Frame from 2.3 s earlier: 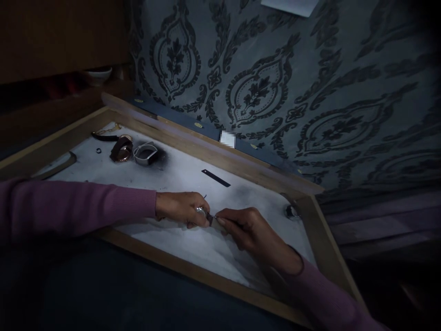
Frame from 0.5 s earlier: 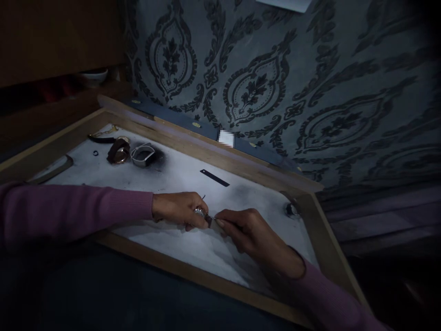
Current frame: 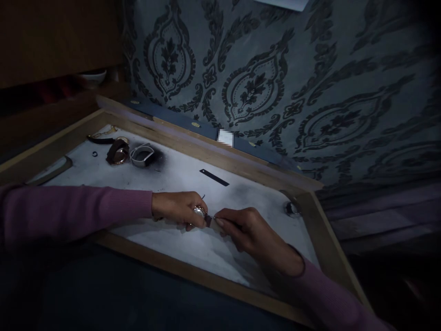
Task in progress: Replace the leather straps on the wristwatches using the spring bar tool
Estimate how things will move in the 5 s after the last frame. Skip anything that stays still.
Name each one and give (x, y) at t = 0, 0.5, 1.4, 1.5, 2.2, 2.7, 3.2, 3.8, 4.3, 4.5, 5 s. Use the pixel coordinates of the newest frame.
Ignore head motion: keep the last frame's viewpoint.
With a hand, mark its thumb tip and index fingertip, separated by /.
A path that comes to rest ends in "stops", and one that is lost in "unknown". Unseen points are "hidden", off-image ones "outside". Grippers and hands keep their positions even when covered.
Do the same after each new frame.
wristwatch with brown leather strap: (199, 213) (199, 213) (200, 213) (200, 213) (190, 209) (189, 208) (189, 214) (196, 209) (194, 212) (197, 212) (202, 212)
thin metal spring bar tool: (214, 218) (214, 217) (217, 212) (216, 211) (223, 199) (224, 202) (223, 201) hidden hidden hidden hidden
left hand: (207, 227)/(201, 228) (208, 228)/(202, 227) (208, 227)/(198, 223) (208, 226)/(198, 222) (189, 214)/(186, 204) (161, 204)/(165, 189) (177, 201)/(168, 205) (188, 201)/(191, 203) (202, 197)/(188, 204) (203, 199)/(188, 206) (204, 196)/(194, 207)
right hand: (216, 219)/(215, 234) (217, 218)/(215, 232) (220, 212)/(220, 223) (220, 211)/(220, 223) (224, 199)/(221, 203) (224, 222)/(225, 219) (229, 230)/(227, 226) (210, 204)/(205, 201) (218, 197)/(216, 209) (216, 206)/(217, 218) (215, 209)/(215, 219)

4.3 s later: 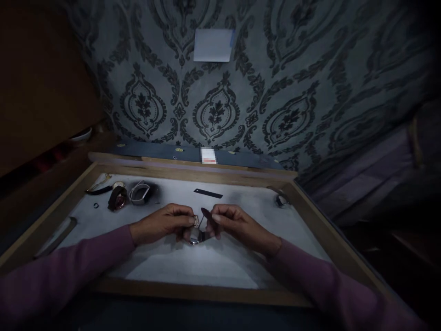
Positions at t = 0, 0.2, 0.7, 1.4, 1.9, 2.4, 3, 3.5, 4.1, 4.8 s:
wristwatch with brown leather strap: (198, 234) (200, 234) (204, 232) (203, 231) (203, 228) (203, 227) (203, 227) (203, 227) (208, 232) (205, 227)
left hand: (200, 219)/(191, 229) (202, 220)/(191, 230) (201, 218)/(196, 229) (203, 218)/(203, 228) (203, 221)/(200, 219) (203, 223)/(200, 223) (206, 230)/(200, 225) (204, 230)/(200, 229) (201, 232)/(198, 231) (202, 211)/(202, 213)
right hand: (212, 215)/(215, 226) (213, 223)/(218, 234) (214, 226)/(217, 235) (208, 222)/(212, 233) (209, 221)/(214, 232) (203, 233)/(201, 222) (205, 232)/(202, 222) (204, 233)/(203, 227) (208, 237)/(210, 234) (213, 228)/(206, 224)

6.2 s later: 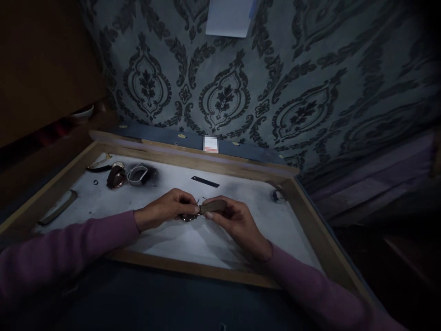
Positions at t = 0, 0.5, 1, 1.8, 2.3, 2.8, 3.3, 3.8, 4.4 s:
wristwatch with brown leather strap: (197, 211) (197, 212) (198, 212) (208, 212) (197, 217) (195, 213) (199, 210) (201, 213) (198, 214)
left hand: (205, 211)/(196, 214) (203, 213)/(196, 216) (201, 213)/(193, 216) (210, 212)/(200, 222) (201, 220)/(197, 224) (203, 211)/(201, 204) (194, 216)/(198, 204) (201, 218)/(200, 214) (202, 219)/(203, 217)
right hand: (204, 214)/(203, 207) (203, 215)/(202, 209) (201, 215)/(197, 212) (201, 217)/(198, 194) (197, 224)/(195, 197) (202, 214)/(202, 202) (210, 209)/(213, 204) (207, 206)/(204, 207) (206, 210)/(215, 217)

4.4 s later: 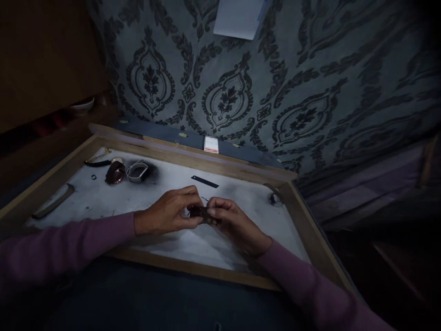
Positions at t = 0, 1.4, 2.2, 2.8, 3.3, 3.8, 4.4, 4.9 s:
wristwatch with brown leather strap: (198, 213) (201, 215) (203, 216) (213, 205) (265, 190) hidden hidden (287, 197)
left hand: (202, 218)/(203, 216) (203, 219)/(200, 216) (208, 221)/(204, 215) (215, 201)/(205, 207) (268, 188)/(261, 187) unknown
right hand: (207, 210)/(215, 217) (205, 213)/(209, 214) (209, 214)/(208, 207) (232, 207)/(226, 196) (310, 230)/(303, 229) (342, 248)/(320, 245) (340, 248)/(320, 247) (326, 238)/(314, 230)

